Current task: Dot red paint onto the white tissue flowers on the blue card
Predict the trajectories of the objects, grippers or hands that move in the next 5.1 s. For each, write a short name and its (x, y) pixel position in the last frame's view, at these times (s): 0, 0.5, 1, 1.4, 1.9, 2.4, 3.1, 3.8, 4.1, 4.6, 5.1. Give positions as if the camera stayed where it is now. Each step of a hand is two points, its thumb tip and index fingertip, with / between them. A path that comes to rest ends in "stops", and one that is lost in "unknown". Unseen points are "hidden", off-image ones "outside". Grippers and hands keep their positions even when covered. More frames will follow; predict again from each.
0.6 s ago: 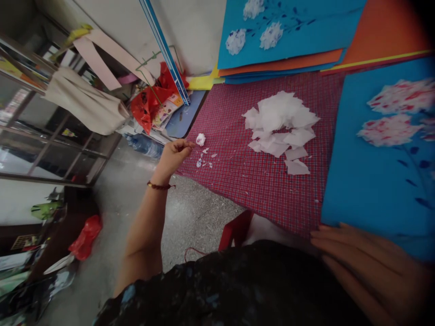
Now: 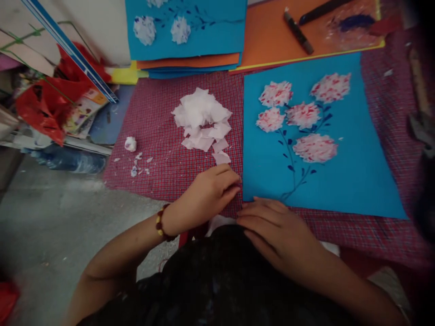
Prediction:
blue card with red-dotted tissue flowers: (309, 134) (309, 134) (309, 134) (309, 134) (322, 124) (314, 112) (311, 102) (291, 112) (286, 126) stops
left hand: (238, 188)/(238, 191) (217, 178)/(221, 181) (180, 179)/(186, 172) (299, 222)/(310, 211) (355, 201)/(348, 205) (315, 165)/(316, 177) (333, 135)/(314, 148) (321, 149)/(302, 161) (317, 196)/(311, 202) (313, 206)/(315, 200) (312, 199)/(312, 200)
right hand: (247, 230)/(235, 227) (251, 236)/(238, 227) (254, 245)/(240, 241) outside/(427, 232) (428, 221)/(414, 209) (422, 216)/(412, 217) (289, 197)/(290, 202) outside outside/(426, 75) (380, 78)/(378, 81) outside

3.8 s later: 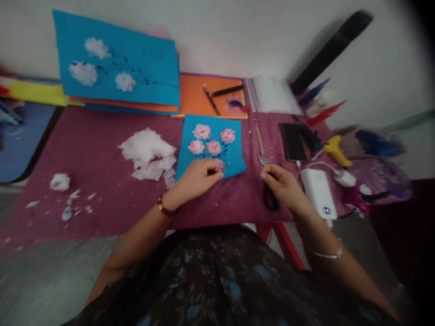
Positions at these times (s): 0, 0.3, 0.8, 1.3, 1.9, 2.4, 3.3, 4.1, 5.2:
left hand: (222, 174)/(215, 182) (229, 197)/(227, 201) (229, 203)/(229, 200) (228, 200)/(228, 200) (226, 200)/(228, 201) (225, 200)/(228, 201) (224, 201)/(227, 202) (201, 196)/(196, 200) (44, 239)/(35, 250)
right hand: (260, 173)/(262, 178) (260, 131)/(259, 136) (249, 132)/(249, 133) (277, 142)/(278, 146) (272, 134)/(271, 137) (253, 121)/(254, 117) (267, 163)/(271, 165) (221, 203)/(221, 203) (87, 190)/(87, 195)

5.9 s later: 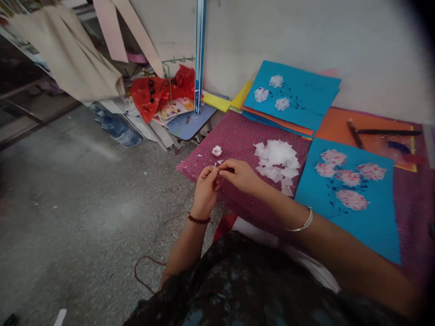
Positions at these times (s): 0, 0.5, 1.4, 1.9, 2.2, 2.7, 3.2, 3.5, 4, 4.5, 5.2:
left hand: (218, 168)/(216, 173) (220, 169)/(220, 173) (222, 157)/(221, 168) (222, 158)/(222, 169) (221, 158)/(222, 170) (223, 158)/(224, 171) (217, 160)/(218, 163) (209, 161)/(207, 163) (278, 204)/(275, 207) (253, 199)/(253, 203) (249, 192)/(249, 196)
right hand: (221, 172)/(219, 174) (223, 173)/(227, 176) (221, 165)/(226, 170) (223, 169)/(227, 169) (224, 166)/(226, 171) (225, 166)/(230, 174) (230, 169)/(230, 170) (262, 163)/(261, 167) (349, 252)/(342, 250) (345, 250)/(336, 245) (357, 257)/(347, 254)

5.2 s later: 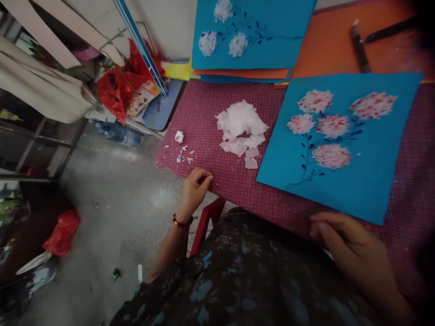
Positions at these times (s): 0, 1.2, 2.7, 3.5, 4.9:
left hand: (210, 176)/(211, 180) (261, 157)/(259, 162) (401, 226)/(409, 238) (292, 173)/(299, 178) (275, 152)/(274, 150)
right hand: (318, 225)/(312, 222) (321, 223)/(312, 221) outside outside outside

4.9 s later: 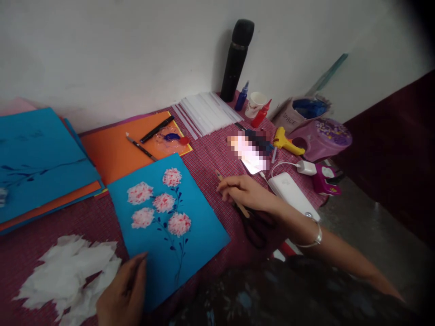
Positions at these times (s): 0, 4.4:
wooden-handled paintbrush: (232, 194) (195, 126)
left hand: (141, 267)/(143, 258) (102, 265)/(79, 306)
right hand: (228, 191)/(217, 194) (183, 124)/(184, 136)

